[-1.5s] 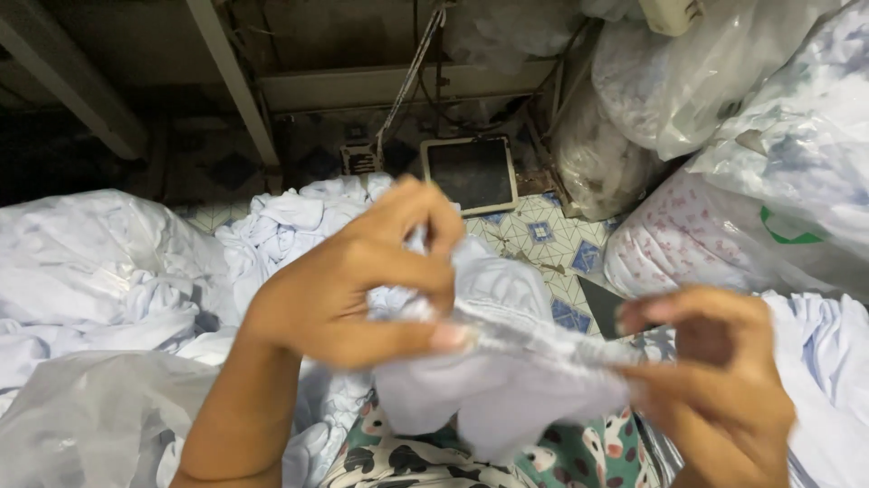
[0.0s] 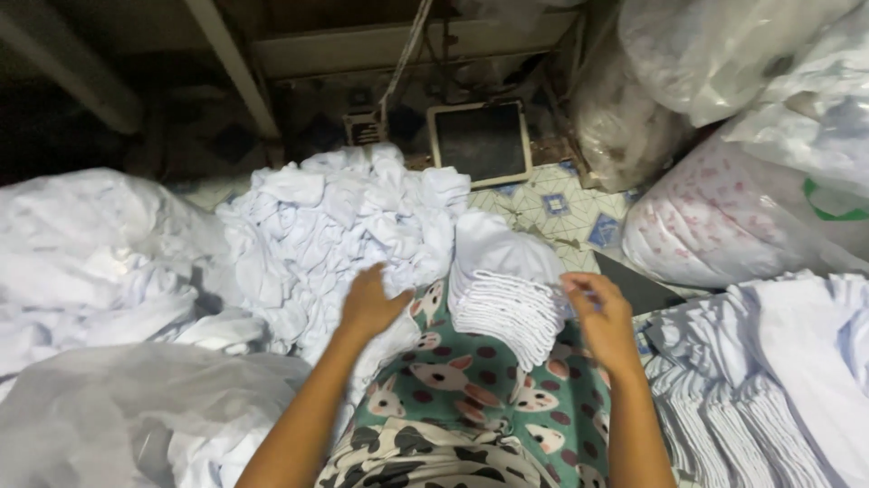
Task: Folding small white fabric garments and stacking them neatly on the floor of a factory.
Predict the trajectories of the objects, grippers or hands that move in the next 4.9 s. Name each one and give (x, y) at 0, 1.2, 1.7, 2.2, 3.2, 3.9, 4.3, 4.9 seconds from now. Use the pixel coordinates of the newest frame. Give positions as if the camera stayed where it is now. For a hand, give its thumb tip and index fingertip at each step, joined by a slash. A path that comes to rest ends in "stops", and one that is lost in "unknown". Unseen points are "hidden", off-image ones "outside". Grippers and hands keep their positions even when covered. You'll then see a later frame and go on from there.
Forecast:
small white pants: hidden (415, 355) (504, 355) (595, 317) (500, 249) hidden hidden hidden
small white pants: hidden hidden hidden hidden hidden (346, 265) (440, 297) (475, 338)
left hand: (413, 295)/(387, 271) (394, 323)/(407, 308) (449, 358)/(430, 356) (488, 223)/(474, 195) (436, 272)/(439, 257) (294, 265)/(357, 238) (416, 319)/(405, 265) (467, 317)/(473, 288)
right hand: (567, 292)/(560, 282) (493, 372)/(472, 290) (553, 361)/(559, 335) (822, 314)/(828, 292) (558, 289)/(555, 281) (457, 269)/(438, 256) (503, 289)/(486, 262) (533, 347)/(558, 330)

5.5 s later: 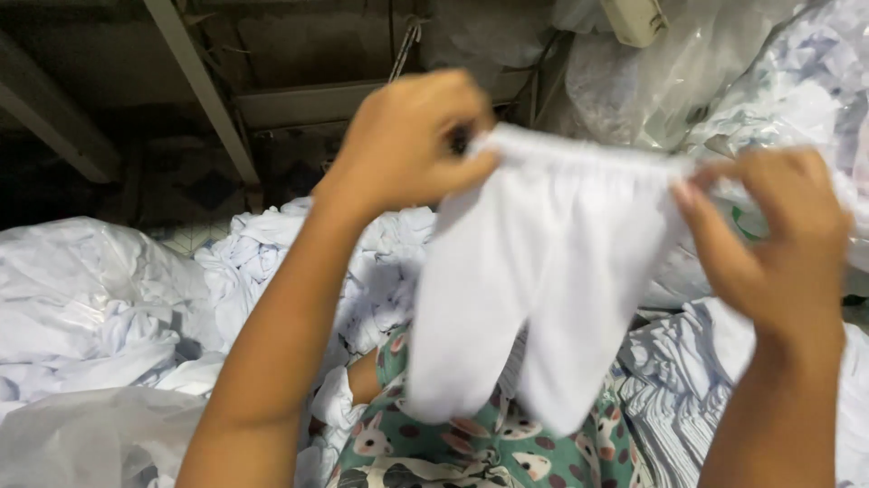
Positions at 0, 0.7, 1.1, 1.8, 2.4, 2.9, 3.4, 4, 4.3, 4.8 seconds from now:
small white pants: (543, 264) (488, 277) (484, 270) hidden hidden hidden hidden hidden hidden hidden
small white pants: hidden hidden hidden (411, 298) (542, 352) (618, 151) (489, 272) hidden hidden hidden
stack of white pants: (485, 299) (485, 299) (485, 299) (485, 299) (485, 299) (485, 299) (485, 299) (507, 292) (503, 281) (496, 319)
left hand: (490, 159)/(479, 133) (451, 302)/(455, 293) (343, 412)/(326, 386) (419, 325)/(399, 316) (393, 272)/(381, 255) (532, 106)/(555, 73) (451, 294)/(456, 286) (486, 367)/(482, 299) (489, 272)/(490, 261) (592, 267)/(582, 252)
right hand: (689, 199)/(708, 177) (538, 328)/(533, 314) (545, 307)/(544, 293) (412, 340)/(421, 266) (753, 409)/(753, 380) (708, 150)/(705, 140) (538, 320)/(534, 292) (493, 352)/(497, 293) (523, 303)/(528, 287) (481, 433)/(473, 409)

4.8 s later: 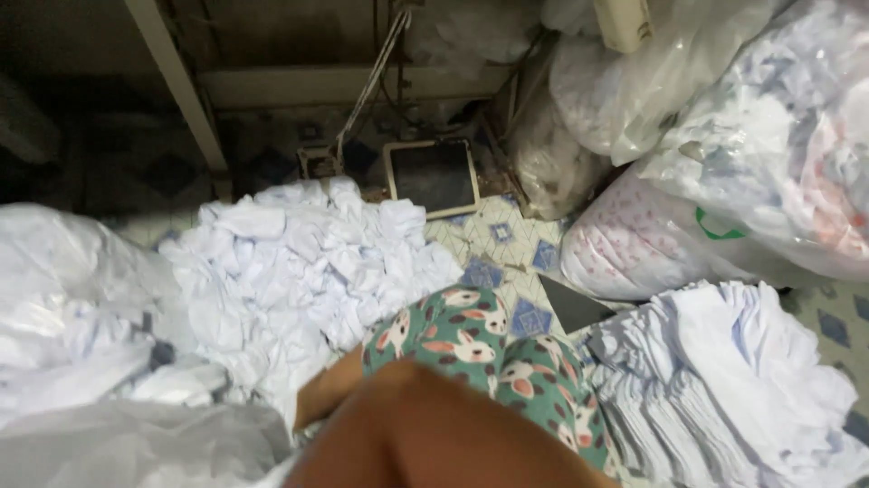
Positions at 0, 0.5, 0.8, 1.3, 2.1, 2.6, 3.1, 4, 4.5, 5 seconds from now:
stack of white pants: (500, 314) (534, 400) (618, 356) outside (701, 345) (717, 344) stops
small white pants: hidden hidden hidden hidden (246, 277) (372, 315) (403, 295) (492, 360) (529, 312) (536, 357)
left hand: (571, 264)/(560, 251) (476, 384)/(493, 363) (570, 325)/(603, 265) (355, 304)/(332, 270) (263, 306)/(240, 293) (350, 327)/(357, 297) (330, 325)/(315, 321) (495, 309)/(495, 307) (472, 263)/(447, 266) (436, 329)/(420, 317)
right hand: (479, 429)/(469, 408) (537, 415)/(520, 355) (692, 376)/(673, 315) (850, 385)/outside (678, 409)/(717, 379) (507, 345)/(507, 310) (492, 287)/(487, 260) (496, 330)/(492, 281) (651, 332)/(659, 318) (674, 360)/(685, 342)

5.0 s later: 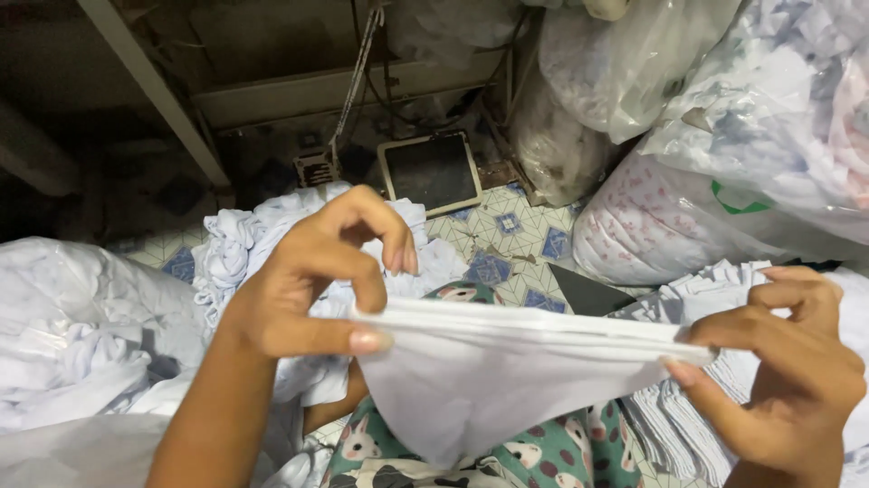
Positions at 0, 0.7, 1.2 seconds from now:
small white pants: (502, 366) (578, 350) (539, 261)
left hand: (374, 335)/(359, 321) (474, 312)/(488, 305) (491, 176)/(503, 165)
right hand: (675, 370)/(688, 350) (686, 405)/(690, 374) (652, 238)/(669, 207)

